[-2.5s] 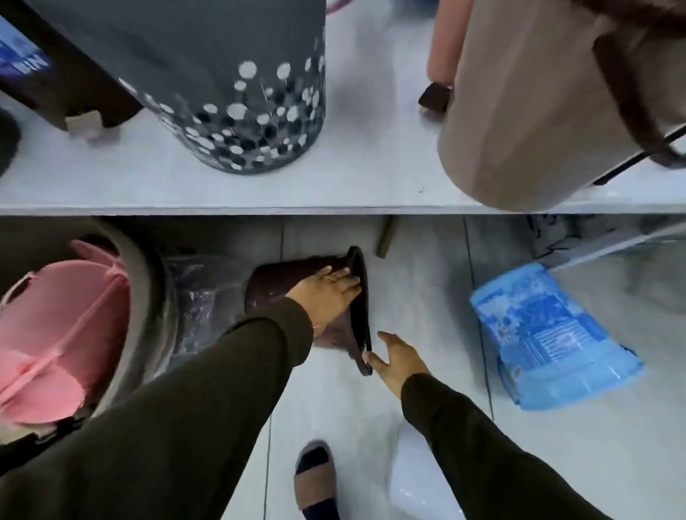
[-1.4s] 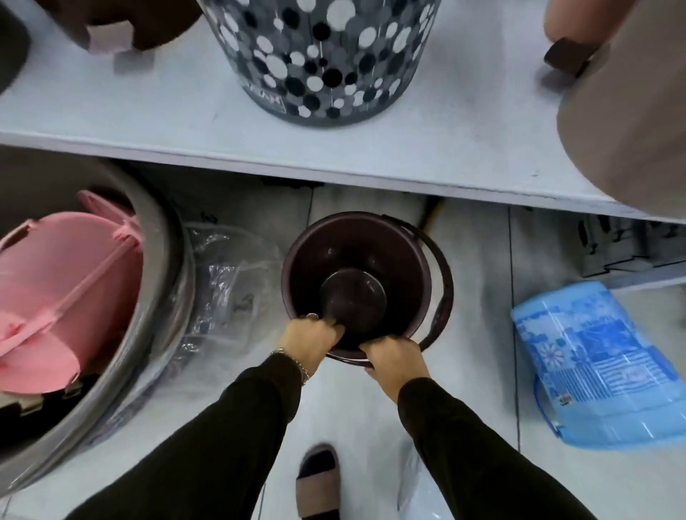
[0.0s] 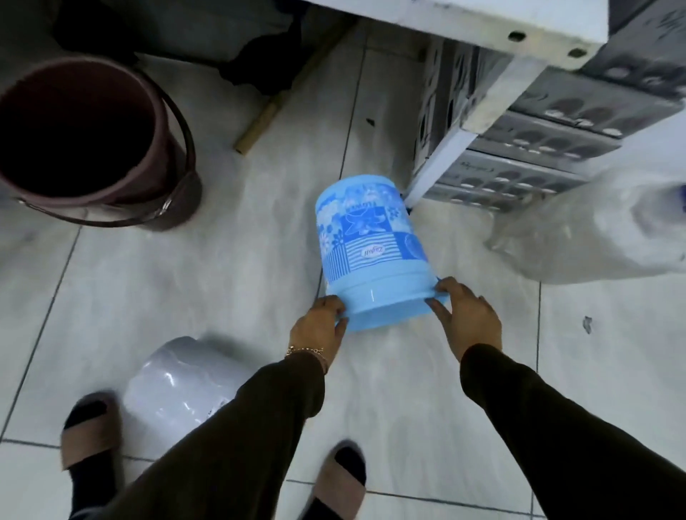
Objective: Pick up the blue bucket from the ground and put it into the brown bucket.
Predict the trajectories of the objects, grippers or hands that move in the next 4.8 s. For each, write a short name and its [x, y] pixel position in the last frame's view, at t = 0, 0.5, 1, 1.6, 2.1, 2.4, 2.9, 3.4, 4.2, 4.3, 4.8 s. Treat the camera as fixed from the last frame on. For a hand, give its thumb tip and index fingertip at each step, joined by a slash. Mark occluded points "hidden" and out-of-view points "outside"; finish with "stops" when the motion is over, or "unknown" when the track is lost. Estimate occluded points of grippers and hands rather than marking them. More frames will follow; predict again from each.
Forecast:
blue patterned bucket: [374, 253] [390, 240] [392, 237] [396, 237] [396, 237] [396, 237] [396, 237] [390, 240] outside outside [8, 122]
small white bucket: [188, 391] [188, 391] [188, 391] [227, 391] [238, 342] [232, 360] [243, 379] stops
left hand: [347, 313]/[341, 301] [330, 241]/[320, 241] [319, 276]/[308, 260] [217, 418]/[230, 415] [116, 403]/[141, 405] [106, 436]/[145, 422] [249, 328]/[237, 283] [326, 272]/[315, 247] outside outside outside
right hand: [433, 296]/[440, 286] [450, 277]/[472, 237] [436, 300]/[471, 266] [181, 494]/[209, 466] [206, 450]/[193, 441] [216, 468]/[206, 442] [370, 347]/[401, 339] [379, 309]/[384, 310] outside outside [56, 180]/[87, 181]

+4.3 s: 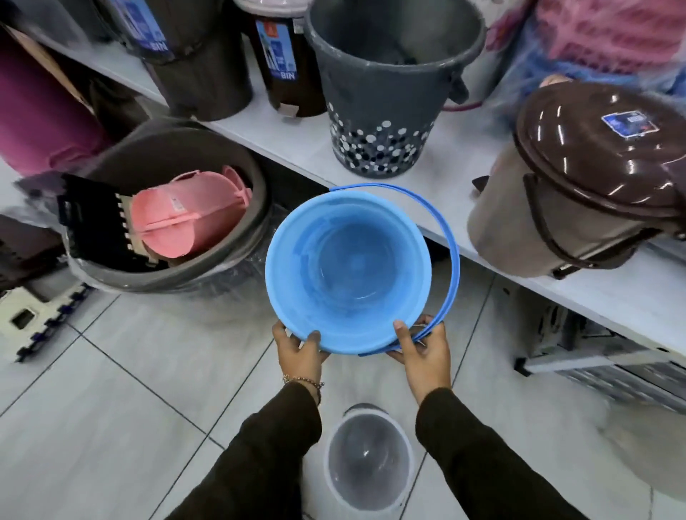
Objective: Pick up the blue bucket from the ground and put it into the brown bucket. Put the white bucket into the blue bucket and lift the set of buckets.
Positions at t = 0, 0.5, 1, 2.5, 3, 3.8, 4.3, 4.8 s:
dark brown bucket: [355, 281] [355, 281] [355, 281] [355, 281] [355, 281] [339, 367] [328, 407] [350, 248]
blue patterned bucket: [348, 272] [348, 278] [343, 290] [343, 290] [343, 290] [339, 304] [307, 294] hidden
small white bucket: [369, 459] [369, 459] [369, 459] [361, 284] [350, 299] [343, 313] [332, 291] outside
left hand: [316, 338]/[295, 319] [314, 305]/[304, 291] [307, 326]/[290, 313] [321, 323]/[307, 296] [312, 302]/[297, 280] [300, 323]/[292, 314] [235, 329]/[224, 315] outside
right hand: [400, 328]/[412, 325] [367, 318]/[378, 321] [376, 347]/[400, 354] [404, 317]/[407, 312] [369, 310]/[390, 309] [362, 338]/[390, 339] [362, 370]/[415, 360] unknown

